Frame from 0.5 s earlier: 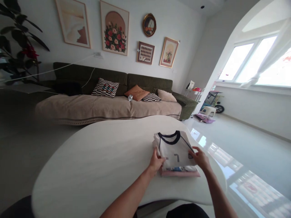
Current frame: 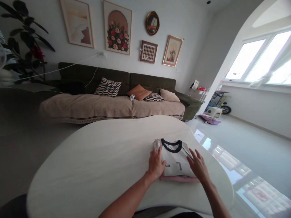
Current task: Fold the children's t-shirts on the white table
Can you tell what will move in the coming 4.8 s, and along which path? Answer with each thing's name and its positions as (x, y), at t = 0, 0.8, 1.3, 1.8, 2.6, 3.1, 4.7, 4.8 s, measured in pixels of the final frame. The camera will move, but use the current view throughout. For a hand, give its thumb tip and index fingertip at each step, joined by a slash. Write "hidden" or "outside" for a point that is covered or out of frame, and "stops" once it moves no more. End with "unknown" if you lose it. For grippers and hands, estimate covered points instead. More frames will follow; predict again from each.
white t-shirt with pink rainbow print: hidden hidden hidden (133, 149) (79, 153) (71, 141) (150, 150) (135, 135)
pink folded t-shirt: (178, 179) (178, 179) (175, 178) (111, 146) (59, 142) (72, 160) stops
grayish-white t-shirt with cartoon print: (156, 145) hidden hidden hidden hidden hidden (65, 145) (70, 143)
left hand: (166, 162)/(162, 148) (169, 157)/(159, 142) unknown
right hand: (188, 157)/(189, 149) (182, 149)/(182, 145) (195, 169)/(197, 174) (147, 139)/(145, 134) (101, 155)/(100, 149) (86, 134)/(87, 138) (166, 91)/(165, 100) (162, 79)/(160, 90)

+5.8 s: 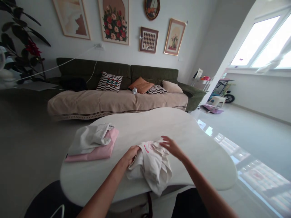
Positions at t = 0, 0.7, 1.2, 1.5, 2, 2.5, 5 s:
white t-shirt with pink rainbow print: (151, 162) (154, 161) (157, 122) (164, 139) (155, 159) (153, 156) (159, 153)
left hand: (144, 146)/(147, 148) (131, 155)/(133, 148) (106, 103)/(104, 98) (95, 105)/(94, 109) (137, 146)/(136, 139) (139, 195)/(149, 182) (121, 94)/(119, 93)
right hand: (161, 146)/(162, 139) (165, 139)/(167, 143) (233, 98)/(229, 92) (231, 100)/(230, 95) (177, 133)/(174, 130) (191, 188)/(182, 179) unknown

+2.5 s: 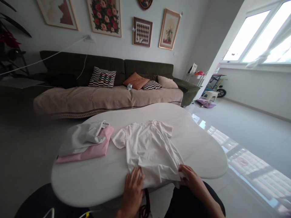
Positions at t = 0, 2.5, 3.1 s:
white t-shirt with pink rainbow print: (149, 151) (154, 148) (154, 131)
left hand: (135, 190)/(145, 176) (112, 88)/(109, 87) (121, 140)/(120, 140)

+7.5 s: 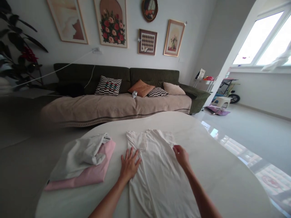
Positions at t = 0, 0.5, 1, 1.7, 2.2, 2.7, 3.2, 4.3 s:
white t-shirt with pink rainbow print: (157, 173) (157, 160) (157, 160) (146, 167) (145, 168) (145, 168) (154, 181) (148, 182)
right hand: (174, 151)/(173, 150) (171, 142)/(172, 143) unknown

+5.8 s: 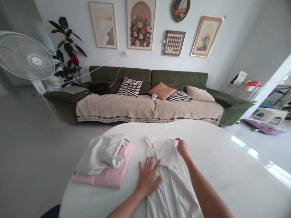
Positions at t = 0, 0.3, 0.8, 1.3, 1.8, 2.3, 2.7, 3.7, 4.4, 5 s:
white t-shirt with pink rainbow print: (169, 176) (167, 171) (167, 173) (167, 173) (170, 184) (175, 210) (172, 210) (166, 197) (161, 189) (161, 213)
left hand: (161, 178)/(159, 161) (161, 177)/(160, 162) (160, 176)/(160, 161) (160, 176)/(159, 162) (160, 175)/(159, 161) outside/(167, 195) outside (156, 165)/(157, 168) (160, 175)/(159, 162) (144, 180)/(144, 168)
right hand: (180, 144)/(175, 141) (175, 139)/(173, 140) (156, 148)/(154, 142) (150, 148)/(150, 142) (166, 215)/(166, 191) outside outside unknown

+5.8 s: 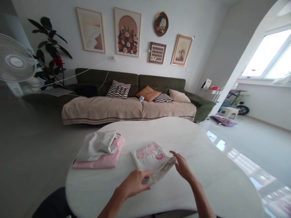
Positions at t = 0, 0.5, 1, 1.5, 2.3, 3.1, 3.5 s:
white t-shirt with pink rainbow print: (154, 160) (153, 162) (154, 172) (154, 172) (152, 171) (154, 173) (155, 170)
left hand: (149, 180)/(152, 170) (141, 162)/(143, 157) (157, 178)/(160, 172) (151, 179)/(152, 167) (149, 182)/(150, 165) (151, 179)/(151, 166) (146, 165)/(147, 155)
right hand: (178, 163)/(170, 152) (143, 185)/(141, 177) (163, 164)/(163, 158) (154, 158)/(152, 155) (142, 141)/(144, 141) (161, 162)/(164, 153) (151, 182)/(153, 171)

